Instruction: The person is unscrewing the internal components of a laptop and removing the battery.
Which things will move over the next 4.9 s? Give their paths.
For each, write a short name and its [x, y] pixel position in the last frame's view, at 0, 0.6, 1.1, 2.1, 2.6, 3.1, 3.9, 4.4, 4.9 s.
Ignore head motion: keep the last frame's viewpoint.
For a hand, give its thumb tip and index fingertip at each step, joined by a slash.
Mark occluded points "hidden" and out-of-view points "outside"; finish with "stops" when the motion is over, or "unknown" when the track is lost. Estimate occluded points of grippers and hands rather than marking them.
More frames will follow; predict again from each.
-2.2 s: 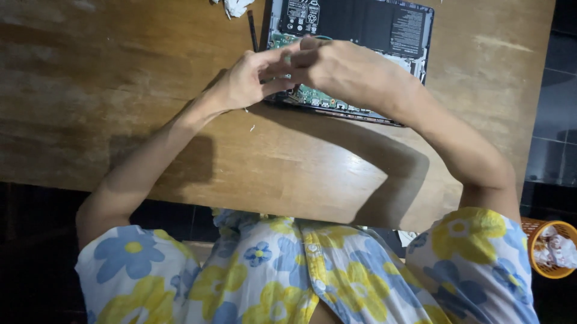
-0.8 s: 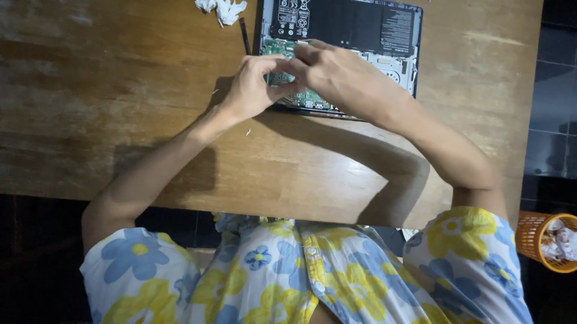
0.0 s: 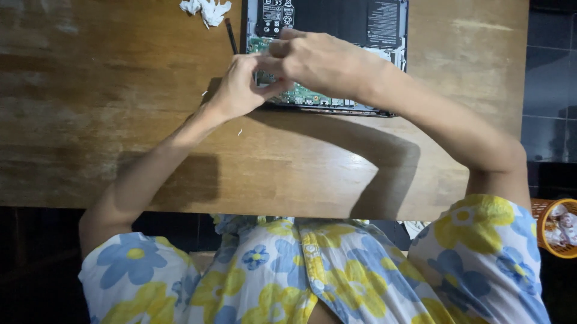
red-handled screwdriver: hidden [271, 73] [277, 81] [301, 49] [314, 33] [298, 3] [208, 54] [213, 51] [213, 51]
left hand: [292, 83]/[289, 76] [283, 85]/[280, 77] [284, 86]/[281, 78] [282, 76]/[282, 71] [298, 44]/[307, 28] [284, 15]/outside [211, 68]/[201, 55] [227, 36]/[215, 15] [254, 32]/[253, 15]
right hand: [287, 78]/[265, 67] [274, 87]/[279, 69] [286, 76]/[264, 70] [309, 34]/[310, 37] [325, 21]/[328, 17] outside/[322, 1] outside [393, 51]/outside [406, 48]/[401, 5]

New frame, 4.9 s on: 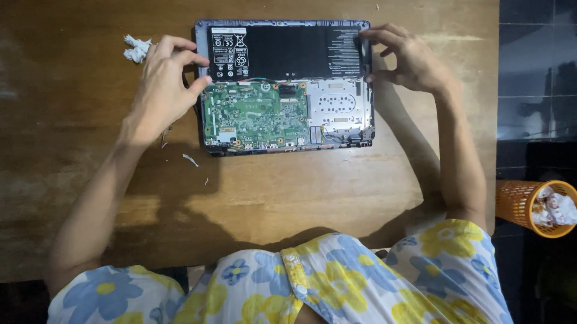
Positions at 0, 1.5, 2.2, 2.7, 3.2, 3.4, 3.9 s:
red-handled screwdriver: [168, 104] [168, 104] [168, 104] [168, 104] [168, 104] [192, 99] [279, 82]
black laptop battery: [286, 52] [287, 50] [291, 49] [218, 33] [103, 82] [92, 80] [112, 79]
left hand: [209, 80]/[205, 62] [212, 74]/[209, 60] [213, 73]/[210, 63] [138, 63]/[142, 51] [101, 139]/[98, 123] [98, 138]/[86, 120] [129, 139]/[116, 124]
right hand: [373, 77]/[363, 35] [362, 78]/[355, 46] [366, 62]/[360, 48] [315, 9]/[308, 23] [181, 110]/[166, 113] [167, 112]/[172, 106] [279, 82]/[276, 79]

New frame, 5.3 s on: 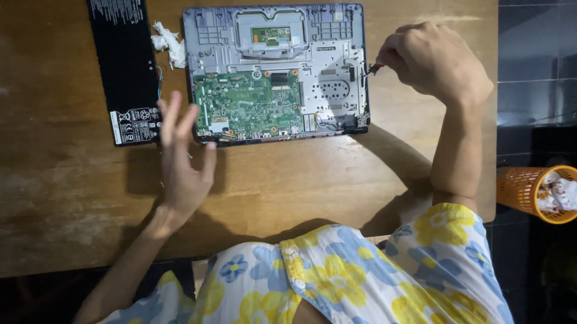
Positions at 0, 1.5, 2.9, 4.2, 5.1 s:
red-handled screwdriver: [377, 67] [388, 55] [391, 51] stops
left hand: [213, 140]/[195, 107] [397, 69]/[394, 57] [393, 67]/[393, 56] [391, 62]/[392, 57] [393, 70]/[394, 55]
right hand: [381, 54]/[386, 59] [391, 40]/[403, 50] [399, 43]/[410, 43] [398, 46]/[397, 50] [399, 53]/[408, 49]

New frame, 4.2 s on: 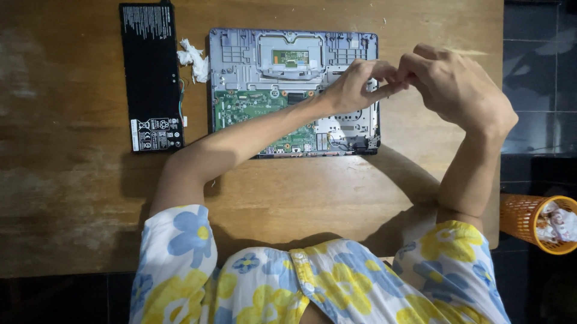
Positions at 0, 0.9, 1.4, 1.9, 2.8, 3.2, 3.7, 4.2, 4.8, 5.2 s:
red-handled screwdriver: [403, 81] [404, 82] [407, 81] [407, 71] [393, 66] [350, 66] [255, 72] [213, 85] stops
left hand: [401, 90]/[403, 86] [402, 98]/[405, 84] [399, 92]/[405, 85] [391, 63]/[405, 55] [335, 72]/[335, 72] [315, 79]/[320, 74] [216, 69]/[224, 66] [214, 97]/[220, 87] stops
right hand: [409, 77]/[408, 80] [410, 83]/[418, 80] [413, 79]/[411, 77] [418, 65]/[421, 62] [404, 59]/[406, 55] [358, 58]/[366, 52] [259, 64]/[266, 56] [218, 76]/[225, 78] [208, 79]/[219, 79] [216, 76]/[219, 78]

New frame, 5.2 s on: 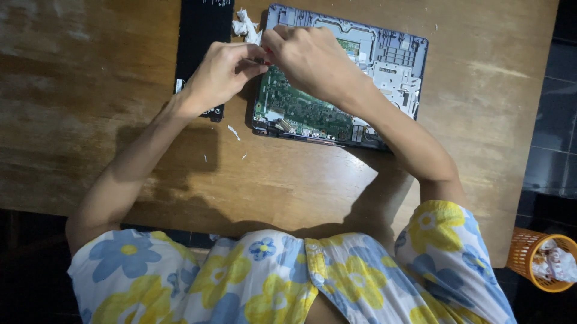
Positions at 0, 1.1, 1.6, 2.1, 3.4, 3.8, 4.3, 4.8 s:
left hand: [268, 70]/[274, 61] [272, 60]/[261, 56] [266, 60]/[268, 59] [263, 57]/[271, 56] [266, 58]/[268, 58] [268, 62]/[265, 62] [259, 62]/[265, 51] [267, 63]/[266, 53]
right hand: [277, 48]/[280, 50] [256, 45]/[268, 37] [269, 42]/[274, 41] [272, 47]/[265, 51] [265, 44]/[267, 41] [254, 51]/[261, 35] [264, 52]/[266, 49] [253, 53]/[263, 43]

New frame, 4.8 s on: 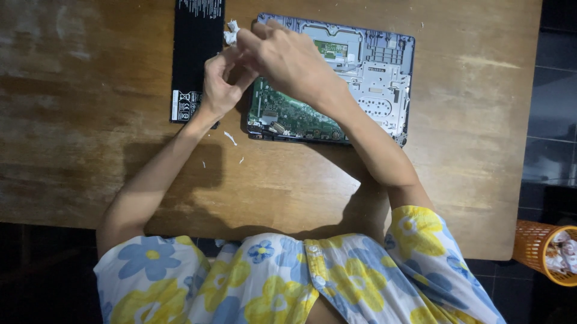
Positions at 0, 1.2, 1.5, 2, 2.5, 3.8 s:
red-handled screwdriver: hidden [266, 35] [269, 39] [266, 44] [219, 38] [243, 56]
left hand: [256, 69]/[255, 60] [257, 61]/[253, 55] [253, 58]/[255, 52] [262, 66]/[259, 54] [227, 65]/[221, 60] [249, 85]/[243, 85]
right hand: [241, 60]/[251, 50] [268, 34]/[271, 28] [267, 37]/[275, 33] [261, 44]/[266, 38] [340, 105]/[347, 95] [353, 137]/[366, 122]

